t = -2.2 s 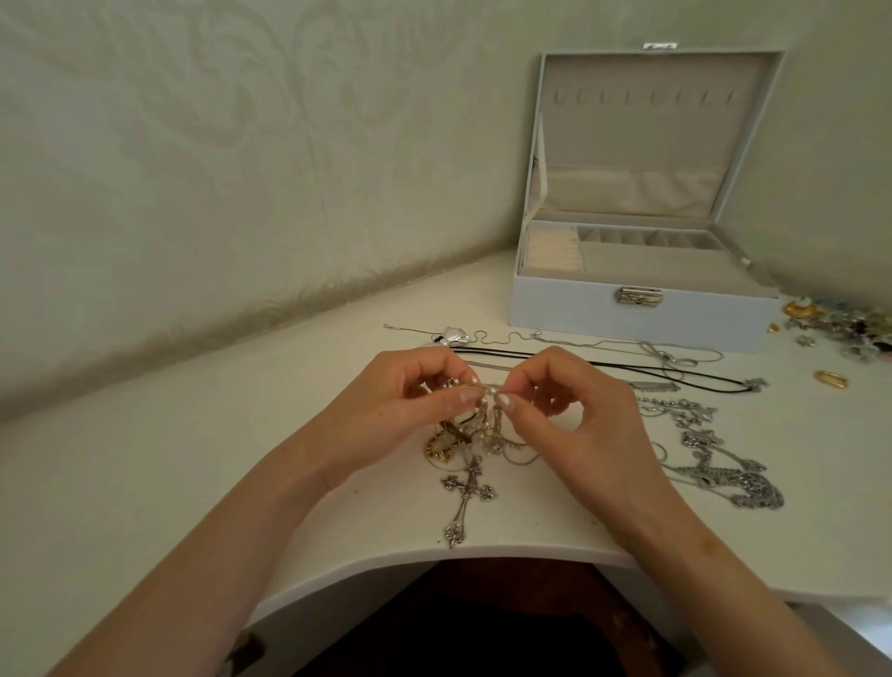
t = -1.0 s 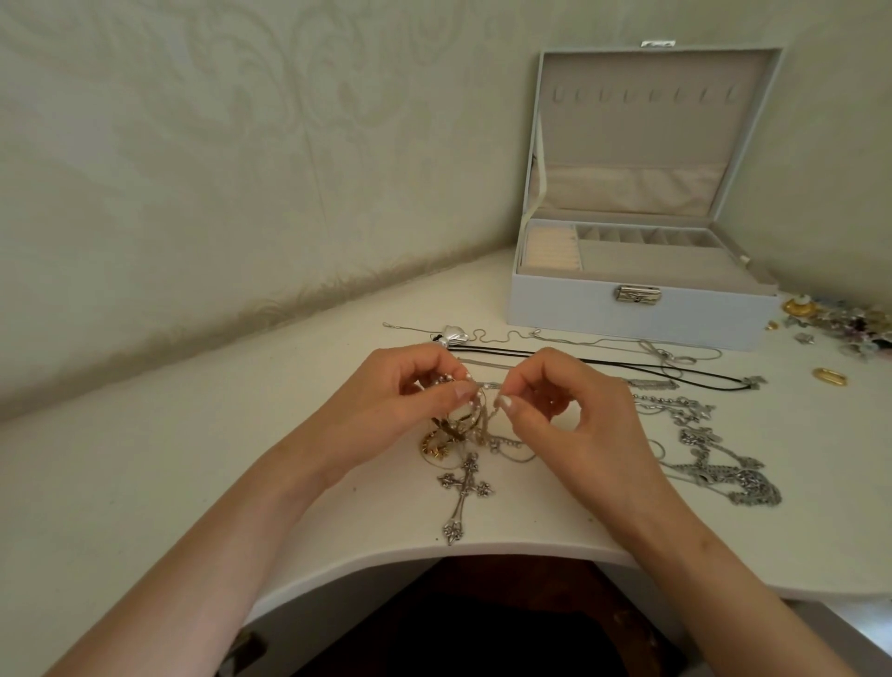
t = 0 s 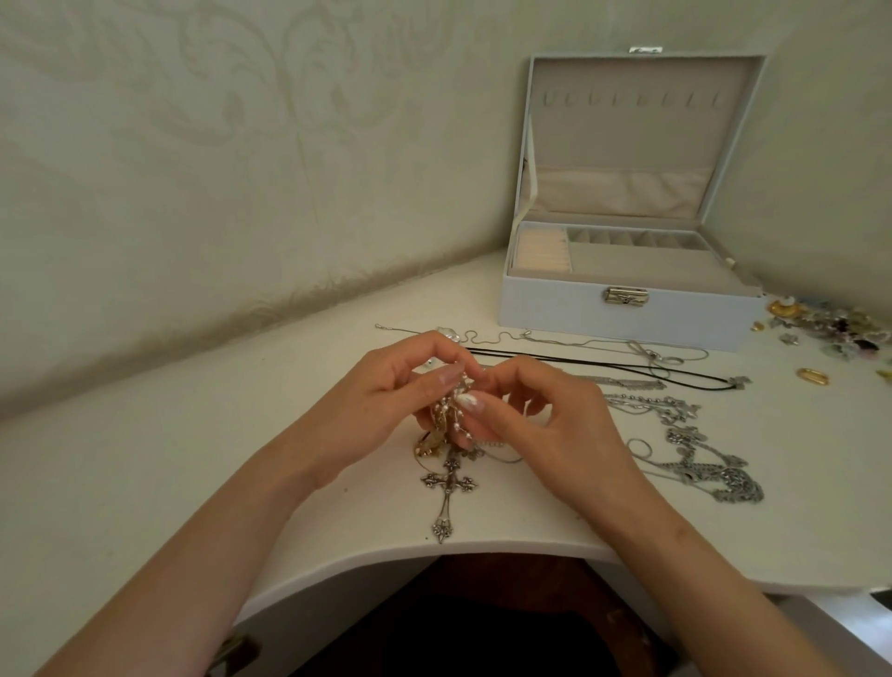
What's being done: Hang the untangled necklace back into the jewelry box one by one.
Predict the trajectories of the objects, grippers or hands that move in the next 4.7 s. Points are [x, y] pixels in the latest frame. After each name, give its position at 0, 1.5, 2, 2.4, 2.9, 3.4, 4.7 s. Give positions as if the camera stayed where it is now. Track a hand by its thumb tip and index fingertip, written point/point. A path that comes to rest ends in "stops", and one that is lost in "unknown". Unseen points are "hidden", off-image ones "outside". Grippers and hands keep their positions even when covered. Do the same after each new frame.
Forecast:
left hand: [466, 368]/[486, 378] [466, 383]/[469, 389] [463, 393]/[472, 394] [463, 393]/[474, 400] [463, 403]/[464, 397] [476, 387]/[471, 397] [463, 387]/[467, 389]
right hand: [457, 399]/[468, 401] [472, 401]/[487, 389] [484, 389]/[489, 393] [486, 376]/[491, 383] [492, 377]/[497, 383] [463, 403]/[480, 386] [482, 398]/[501, 396]

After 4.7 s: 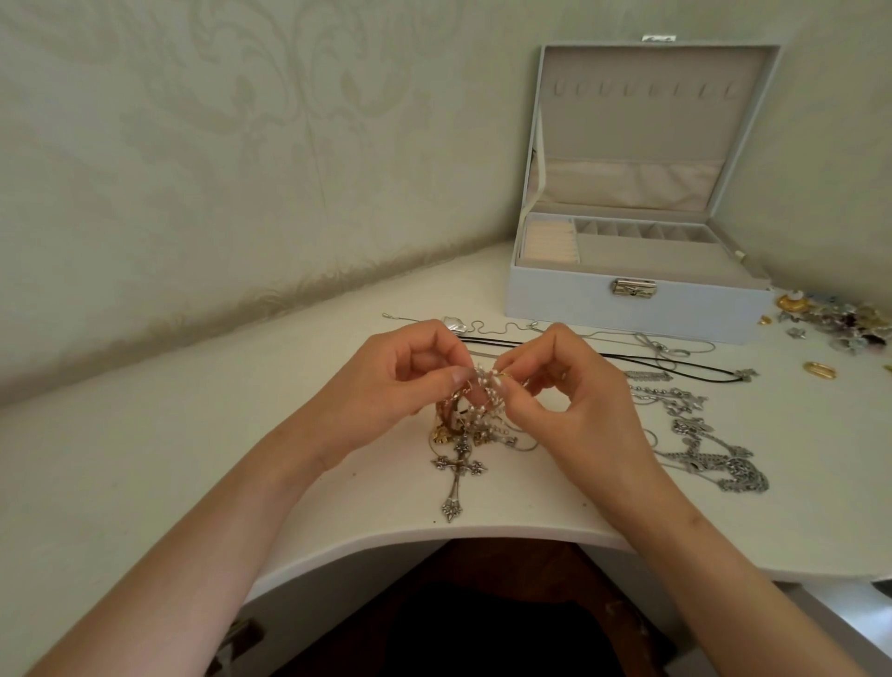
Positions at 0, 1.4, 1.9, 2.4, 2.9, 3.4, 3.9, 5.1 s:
left hand: [471, 375]/[475, 376] [472, 363]/[475, 371] [472, 384]/[467, 386] [482, 386]/[476, 384] [463, 390]/[453, 386] [465, 392]/[456, 390] [463, 368]/[459, 352] [483, 392]/[460, 388]
right hand: [490, 385]/[509, 383] [487, 389]/[500, 363] [495, 381]/[505, 352] [488, 388]/[500, 360] [488, 386]/[481, 374] [484, 388]/[482, 379] [481, 397]/[490, 393] [496, 384]/[494, 351]

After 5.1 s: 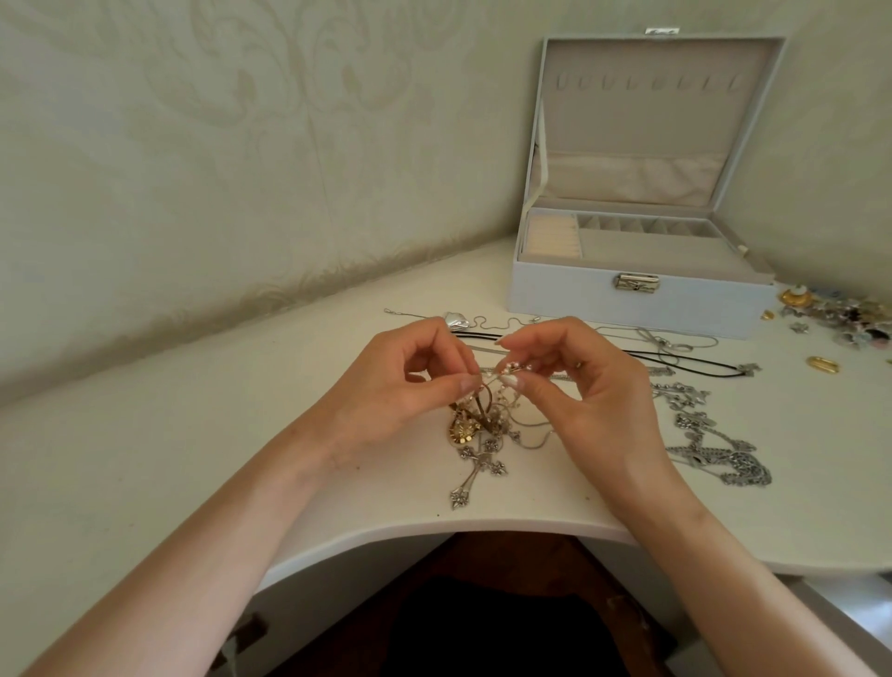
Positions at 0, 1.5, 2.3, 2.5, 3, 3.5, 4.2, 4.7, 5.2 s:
left hand: [486, 387]/[463, 383] [506, 396]/[503, 374] [496, 375]/[479, 375] [477, 378]/[463, 372] [498, 392]/[494, 381] [490, 389]/[492, 378] [481, 381]/[483, 375] [486, 377]/[479, 379] [485, 374]/[483, 386]

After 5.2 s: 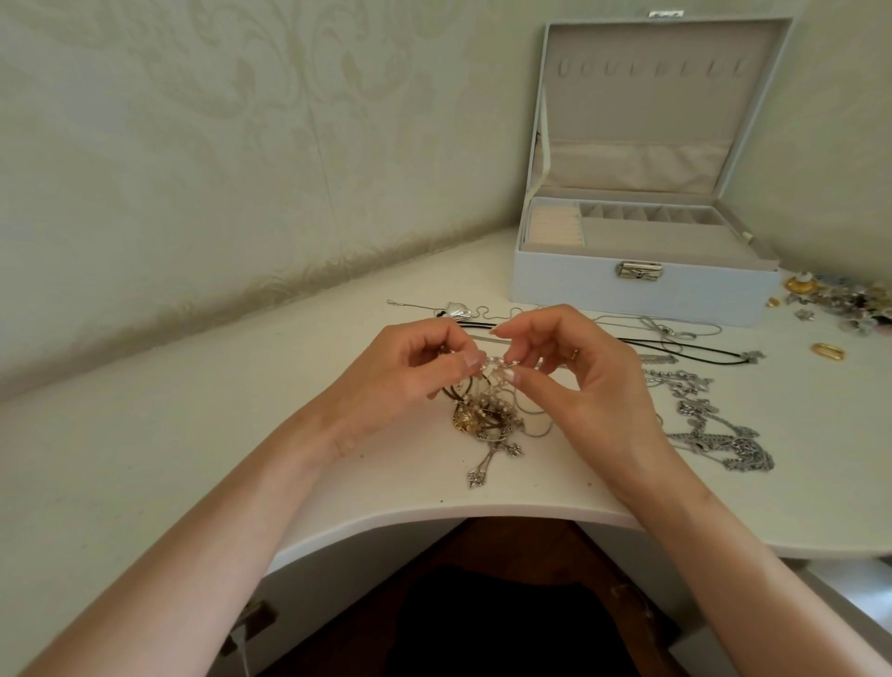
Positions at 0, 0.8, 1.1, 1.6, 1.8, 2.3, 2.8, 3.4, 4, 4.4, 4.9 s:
left hand: [488, 362]/[485, 374] [494, 364]/[486, 384] [497, 367]/[494, 359] [496, 367]/[495, 367] [498, 353]/[486, 359] [487, 357]/[485, 358] [484, 357]/[484, 357] [488, 365]/[490, 371] [479, 365]/[497, 363] [492, 366]/[490, 369] [471, 339]/[474, 349]
right hand: [501, 374]/[495, 336] [500, 369]/[496, 358] [499, 368]/[497, 358] [503, 350]/[507, 349] [506, 357]/[510, 367] [483, 376]/[499, 375] [508, 354]/[514, 362] [485, 362]/[496, 366] [491, 354]/[497, 356] [479, 365]/[484, 366] [513, 345]/[506, 371]

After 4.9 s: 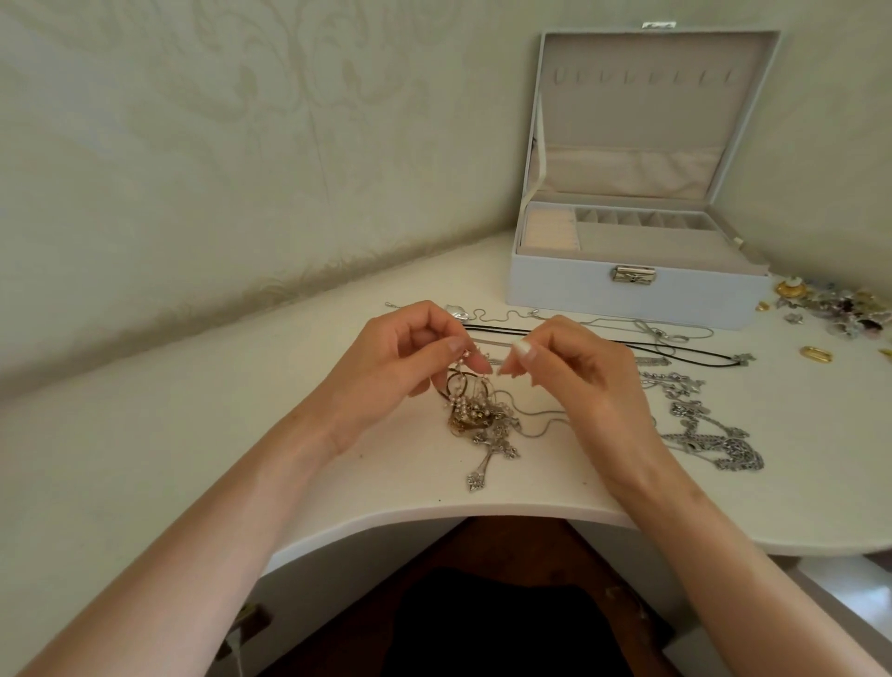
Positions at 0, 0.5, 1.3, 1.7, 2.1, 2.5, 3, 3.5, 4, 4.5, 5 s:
tangled bunch of necklaces with cross pendant: [478, 410] [484, 421] [463, 419] [450, 426] [444, 414] [453, 393] [449, 406] [431, 401] [437, 394] stops
left hand: [468, 341]/[472, 350] [491, 396]/[486, 365] [479, 446]/[448, 430] [459, 440]/[475, 370] [468, 455]/[456, 394] [410, 397]/[440, 378] [466, 374]/[458, 366] [439, 363]/[445, 357] [443, 368]/[449, 366] [440, 369]/[448, 369] [448, 356]/[442, 369]
right hand: [510, 347]/[503, 372] [492, 396]/[489, 395] [517, 446]/[522, 427] [443, 401]/[471, 402] [454, 384]/[476, 386] [478, 363]/[486, 357] [474, 377]/[478, 353] [475, 393]/[492, 397] [495, 374]/[506, 374] [497, 363]/[502, 373] [445, 406]/[459, 395]

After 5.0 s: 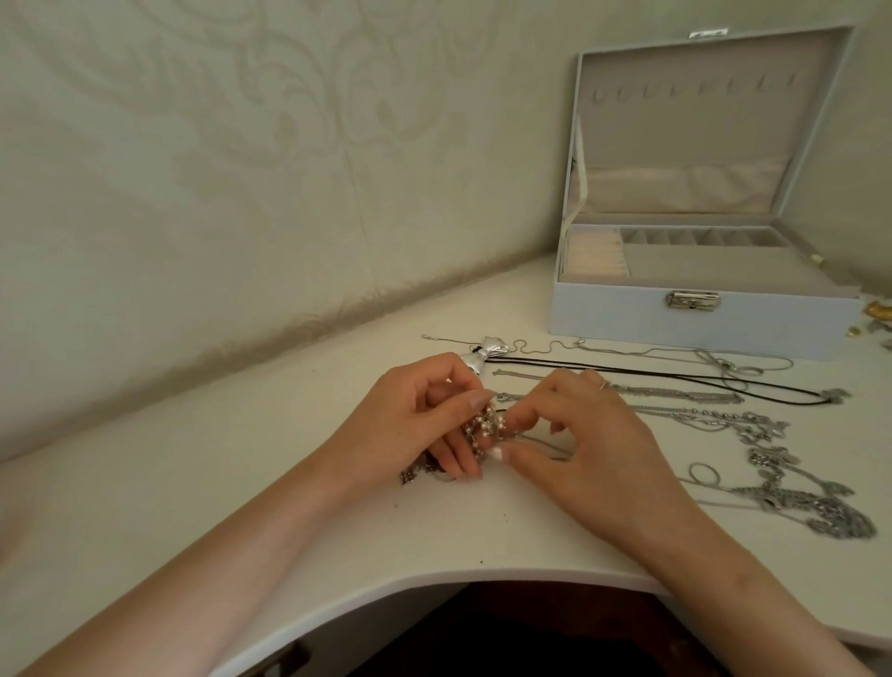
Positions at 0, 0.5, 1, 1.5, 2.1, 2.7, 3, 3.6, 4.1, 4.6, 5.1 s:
tangled bunch of necklaces with cross pendant: [477, 433] [477, 433] [475, 446] [479, 449] stops
left hand: [487, 396]/[482, 410] [490, 405]/[486, 412] [495, 429]/[495, 430] [492, 425]/[496, 421] [490, 431]/[493, 432] [500, 427]/[497, 433] [498, 427]/[498, 431] [497, 423]/[497, 426] [502, 419]/[503, 424] [502, 428]/[496, 426] [500, 423]/[502, 422]
right hand: [485, 451]/[500, 441] [516, 435]/[536, 444] [524, 423]/[536, 433] [504, 430]/[518, 441] [513, 412]/[517, 430] [512, 421]/[520, 419] [497, 433]/[509, 434] [512, 421]/[518, 429] [499, 431]/[504, 437] [516, 420]/[508, 429] [504, 420]/[509, 428]

